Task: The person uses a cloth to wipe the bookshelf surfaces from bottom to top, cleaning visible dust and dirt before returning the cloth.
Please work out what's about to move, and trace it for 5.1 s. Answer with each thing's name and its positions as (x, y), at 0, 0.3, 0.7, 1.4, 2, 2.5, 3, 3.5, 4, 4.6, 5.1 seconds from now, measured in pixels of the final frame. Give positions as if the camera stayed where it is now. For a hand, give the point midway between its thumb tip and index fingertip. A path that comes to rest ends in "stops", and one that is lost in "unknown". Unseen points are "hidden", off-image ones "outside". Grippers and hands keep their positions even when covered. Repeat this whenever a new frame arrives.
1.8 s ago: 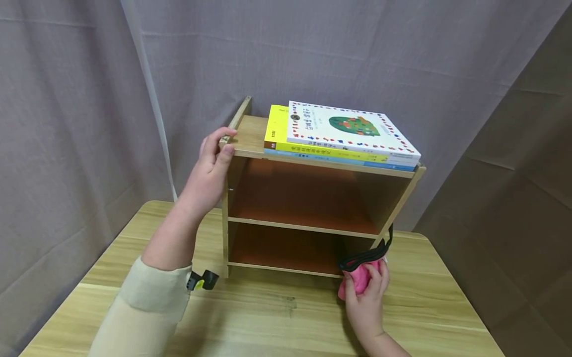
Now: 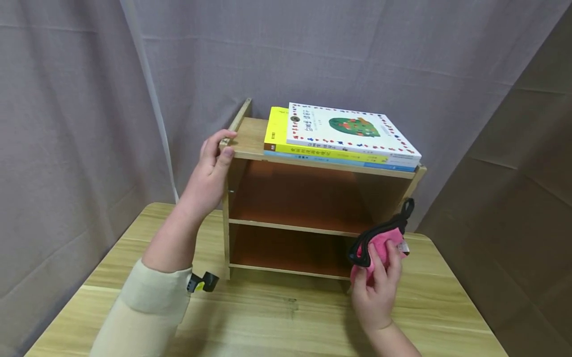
pink cloth with black trim: (380, 248) (379, 246) (379, 241) (373, 240) (365, 238) (361, 236) (361, 236) (352, 231) (343, 230) (332, 230) (319, 228)
right hand: (373, 255) (364, 252) (360, 251) (347, 249) (336, 249) (332, 249) (330, 249) (322, 247) (313, 246) (301, 245) (290, 243)

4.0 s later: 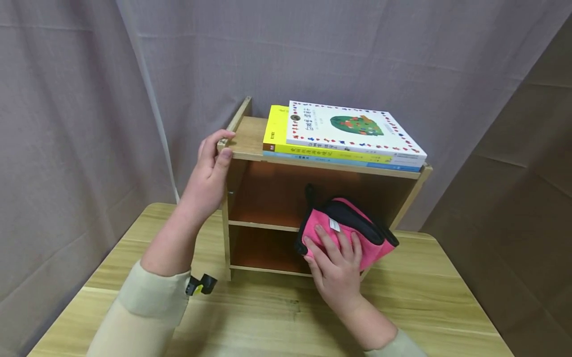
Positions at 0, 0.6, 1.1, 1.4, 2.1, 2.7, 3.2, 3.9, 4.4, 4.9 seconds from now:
pink cloth with black trim: (345, 232) (334, 232) (321, 230) (312, 229) (297, 227) (283, 227) (272, 225) (271, 225) (272, 221) (273, 219)
right hand: (315, 248) (302, 247) (291, 245) (282, 244) (265, 243) (251, 241) (241, 240) (242, 240) (248, 237) (250, 231)

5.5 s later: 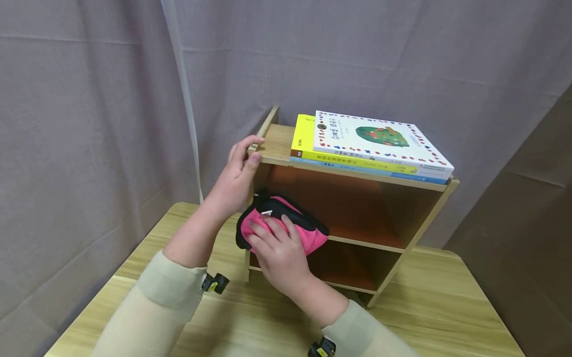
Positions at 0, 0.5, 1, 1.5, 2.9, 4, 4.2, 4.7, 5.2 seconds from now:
pink cloth with black trim: (281, 223) (280, 228) (272, 242) (269, 249) (266, 261) (267, 262) (266, 263) (270, 270) (295, 274)
right hand: (259, 240) (261, 250) (258, 259) (258, 266) (267, 269) (269, 274) (269, 276) (280, 278) (312, 280)

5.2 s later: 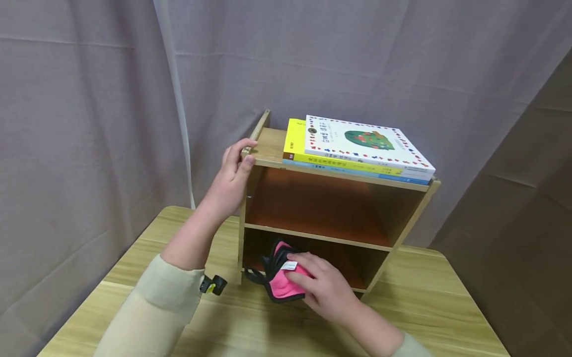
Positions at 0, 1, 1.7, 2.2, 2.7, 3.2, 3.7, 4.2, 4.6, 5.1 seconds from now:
pink cloth with black trim: (288, 274) (332, 247) (358, 209) (369, 207) (370, 207) (368, 207) (370, 207) (371, 205) (378, 205) (380, 208)
right hand: (304, 279) (338, 262) (366, 225) (374, 212) (377, 213) (378, 212) (387, 213) stops

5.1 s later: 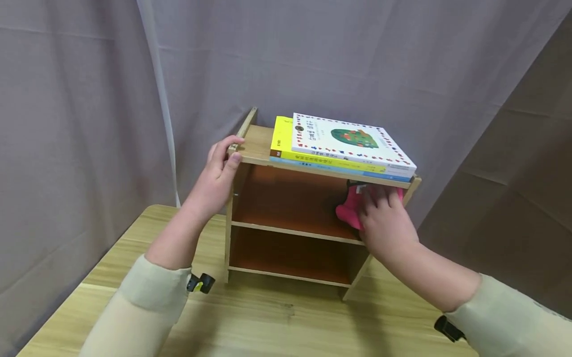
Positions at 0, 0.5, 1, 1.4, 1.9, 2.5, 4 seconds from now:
pink cloth with black trim: (365, 205) (361, 204) (361, 205) (359, 208) (352, 216) (346, 218) (337, 216)
left hand: (252, 147) (252, 147) (252, 147) (252, 147) (252, 147) (251, 146) (242, 204)
right hand: (370, 212) (367, 213) (365, 218) (358, 222) (346, 229) (331, 225) (321, 223)

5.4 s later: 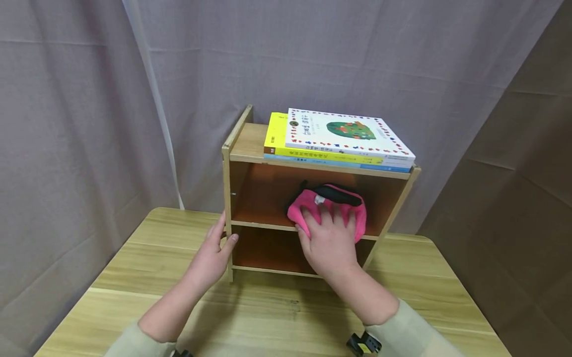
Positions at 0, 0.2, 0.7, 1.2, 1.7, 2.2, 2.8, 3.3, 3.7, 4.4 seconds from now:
pink cloth with black trim: (327, 210) (324, 210) (315, 208) (308, 208) (298, 206) (287, 205) (275, 204) (273, 204) (275, 201) (279, 187)
right hand: (310, 218) (308, 218) (298, 216) (291, 216) (280, 215) (269, 214) (253, 214) (254, 217) (263, 208) (280, 190)

